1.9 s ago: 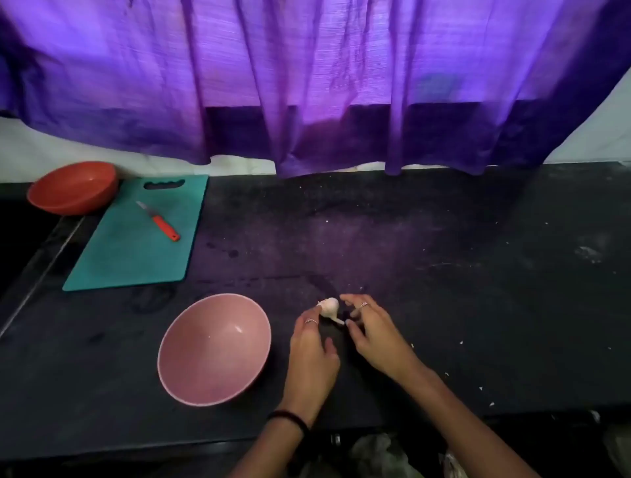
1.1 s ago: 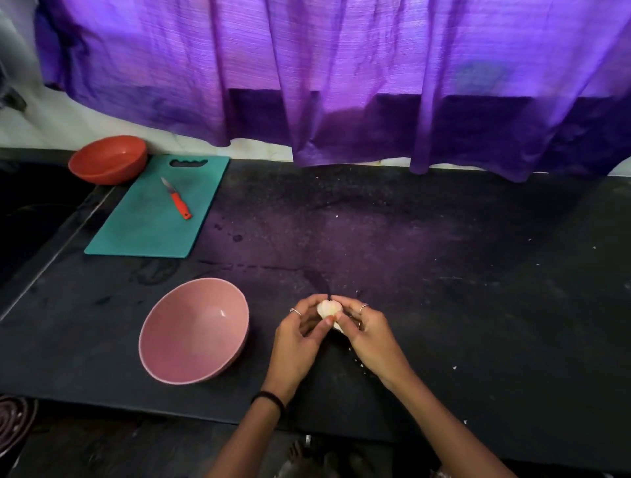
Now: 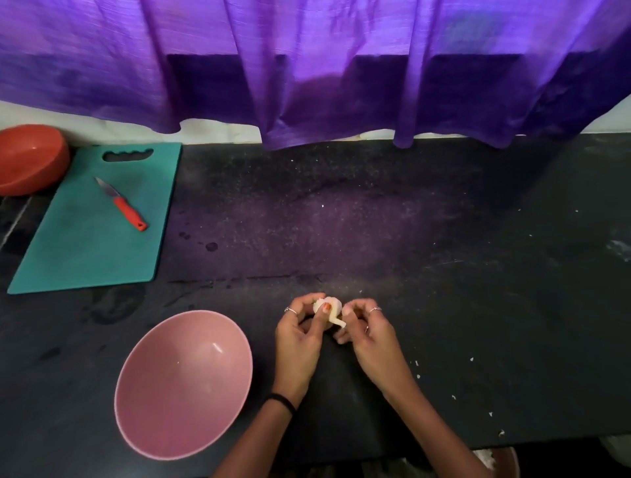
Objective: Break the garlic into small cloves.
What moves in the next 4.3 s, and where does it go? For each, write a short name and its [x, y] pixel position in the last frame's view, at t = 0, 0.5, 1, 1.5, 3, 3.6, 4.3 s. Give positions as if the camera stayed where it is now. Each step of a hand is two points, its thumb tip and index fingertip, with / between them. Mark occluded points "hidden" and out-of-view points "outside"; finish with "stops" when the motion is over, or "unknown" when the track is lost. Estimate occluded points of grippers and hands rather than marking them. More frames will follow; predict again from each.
garlic bulb: [328, 307] [326, 308] [326, 297] [324, 292] [308, 278] [335, 280] [343, 273]
papery garlic skin with stem: hidden hidden hidden hidden [355, 291] [361, 303] [348, 304]
left hand: [329, 306]/[327, 297] [329, 311]/[323, 299] [335, 298]/[331, 289] [323, 291]/[330, 280] [300, 276]/[323, 263] [331, 284]/[342, 266] [335, 267]/[341, 256]
right hand: [343, 309]/[338, 312] [337, 307]/[321, 326] [342, 300]/[330, 319] [337, 294]/[337, 316] [370, 296]/[356, 312] [371, 294]/[358, 280] [349, 280]/[345, 259]

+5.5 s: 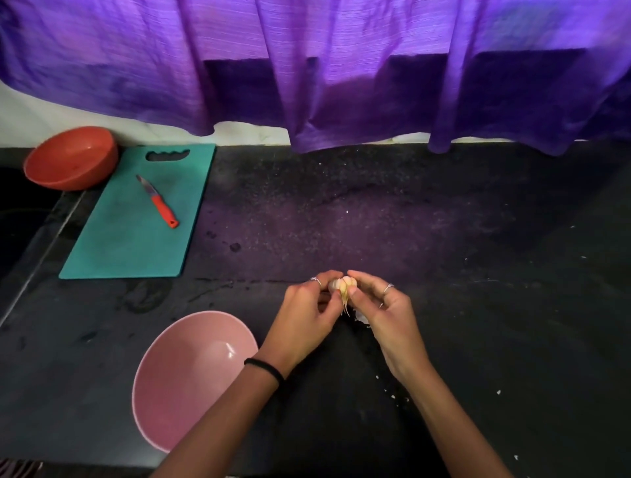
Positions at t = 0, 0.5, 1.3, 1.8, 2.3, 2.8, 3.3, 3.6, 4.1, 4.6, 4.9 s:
garlic bulb: [343, 286] [349, 289] [350, 282] [342, 280] [354, 289] [352, 298] [335, 297] [331, 289] [340, 287] [345, 299] [331, 301]
garlic clove: hidden hidden hidden hidden [372, 289] [381, 294] [364, 310] [365, 309] [368, 306] stops
left hand: [342, 289]/[349, 274] [350, 297]/[355, 281] [348, 292]/[357, 274] [345, 290]/[346, 281] [356, 297]/[354, 285] [358, 305]/[353, 289] [339, 304]/[339, 283] [333, 298]/[336, 280] [336, 292]/[348, 278] [339, 302]/[356, 285] [325, 303]/[338, 284]
right hand: [349, 288]/[347, 270] [359, 285]/[346, 280] [368, 280]/[348, 276] [351, 273]/[337, 270] [375, 273]/[354, 285] [372, 295]/[363, 291] [366, 309]/[353, 295] [340, 296]/[338, 299] [351, 289]/[347, 303] [383, 271]/[383, 283] [376, 292]/[367, 296]

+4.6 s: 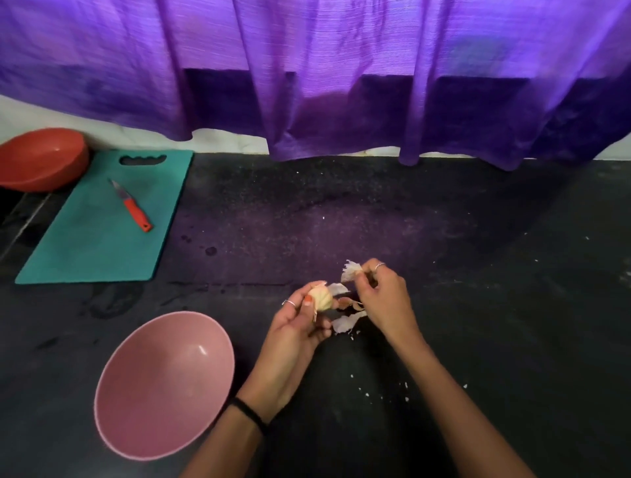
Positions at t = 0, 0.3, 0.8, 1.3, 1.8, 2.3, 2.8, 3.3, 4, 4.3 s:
garlic bulb: [320, 298] [307, 301] [310, 299] [323, 297] [320, 309] [320, 318] [312, 316] [311, 323] [303, 318] [306, 319]
left hand: [314, 300]/[331, 284] [300, 302]/[313, 284] [315, 303]/[315, 289] [324, 298]/[332, 289] [324, 313]/[327, 298] [320, 318]/[335, 318] [313, 317]/[325, 312] [320, 325]/[326, 317] [297, 315]/[311, 300] [298, 316]/[316, 307]
right hand: [357, 272]/[357, 283] [350, 293]/[342, 295] [320, 311]/[317, 317] [327, 310]/[330, 308] [329, 319]/[328, 326] [334, 316]/[328, 326] [326, 323]/[322, 329] [318, 327]/[325, 331] [337, 313]/[342, 323] [340, 322]/[326, 340]

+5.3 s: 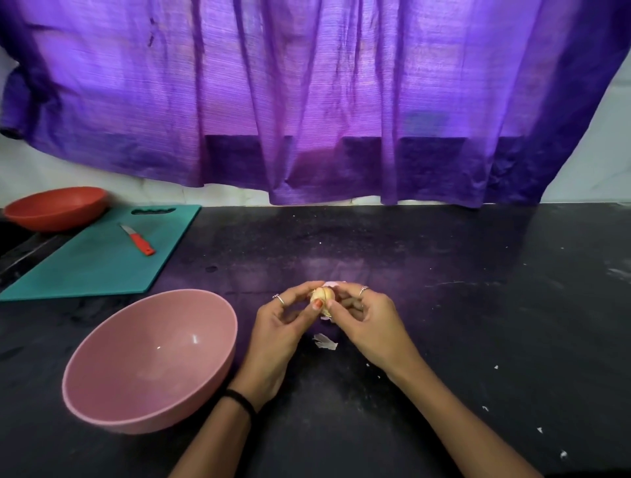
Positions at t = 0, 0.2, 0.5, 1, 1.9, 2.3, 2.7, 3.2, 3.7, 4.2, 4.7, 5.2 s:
garlic bulb: [322, 298] [323, 300] [324, 300] [325, 296] [331, 309] [337, 309] [316, 303] [323, 296] [322, 294] [334, 311] [331, 309] [317, 307]
left hand: [321, 304]/[326, 286] [326, 304]/[327, 288] [324, 304]/[328, 293] [323, 303]/[329, 290] [328, 306]/[339, 287] [325, 309]/[344, 291] [313, 302]/[327, 285] [319, 298]/[327, 285] [322, 297]/[336, 285] [327, 306]/[344, 303] [330, 303]/[338, 304] [317, 297]/[325, 295]
right hand: [325, 301]/[319, 285] [324, 301]/[317, 292] [323, 300]/[315, 291] [325, 295]/[316, 293] [336, 283]/[343, 308] [350, 275]/[337, 299] [354, 290]/[341, 286] [318, 300]/[320, 301] [325, 291]/[323, 293] [342, 277]/[341, 316] [342, 277]/[340, 317] [360, 272]/[351, 306]

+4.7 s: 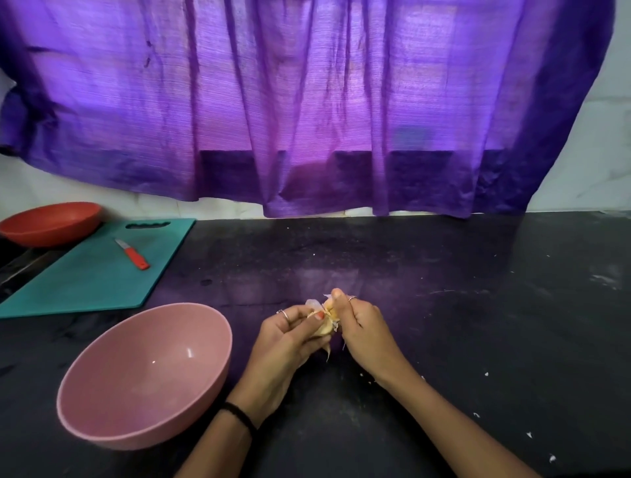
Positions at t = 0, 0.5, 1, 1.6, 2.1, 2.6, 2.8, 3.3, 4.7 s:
garlic bulb: [324, 320] [310, 319] [303, 312] [324, 306] [323, 312] [328, 312] [330, 311] [330, 309] [326, 304]
cluster of garlic cloves: hidden [351, 306] [342, 347] stops
left hand: [323, 314]/[331, 315] [310, 308]/[318, 306] [303, 302]/[306, 298] [317, 307]/[327, 290] [318, 310]/[327, 302] [324, 302]/[331, 301] [324, 301]/[332, 301] [321, 300]/[331, 294] [322, 304]/[328, 288]
right hand: [334, 289]/[333, 328] [352, 283]/[343, 317] [334, 302]/[329, 308] [321, 303]/[315, 308] [322, 301]/[319, 318] [329, 293]/[309, 308] [333, 290]/[314, 308] [356, 281]/[338, 308] [325, 309]/[320, 297]

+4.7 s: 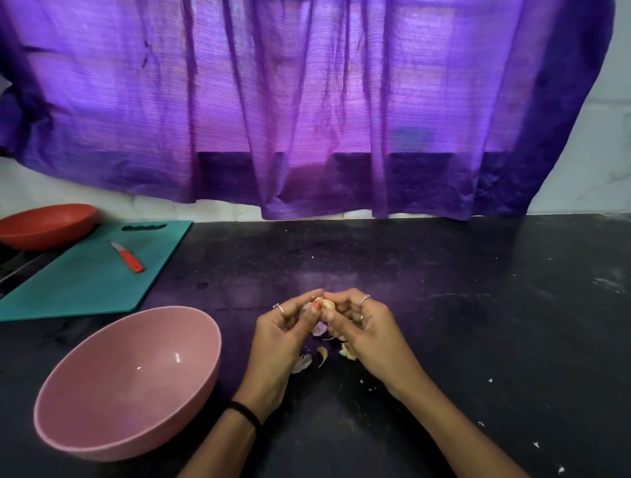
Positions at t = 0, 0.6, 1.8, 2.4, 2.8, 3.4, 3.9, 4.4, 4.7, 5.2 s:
garlic bulb: [324, 307] [326, 313] [329, 307] [319, 315] [334, 317] [325, 310] [324, 311] [331, 306] [323, 310] [325, 312]
left hand: [320, 307]/[326, 291] [318, 307]/[330, 301] [324, 312]/[331, 298] [333, 314]/[334, 308] [331, 318]/[338, 302] [321, 311]/[329, 297] [316, 308]/[326, 298] [320, 310]/[337, 299] [309, 307]/[328, 301] [309, 306]/[331, 301]
right hand: [323, 313]/[318, 300] [330, 297]/[330, 317] [323, 306]/[323, 302] [332, 299]/[327, 318] [343, 291]/[334, 313] [367, 308]/[359, 322] [340, 293]/[338, 312] [330, 301]/[329, 320] [326, 301]/[320, 320] [328, 292]/[310, 312]

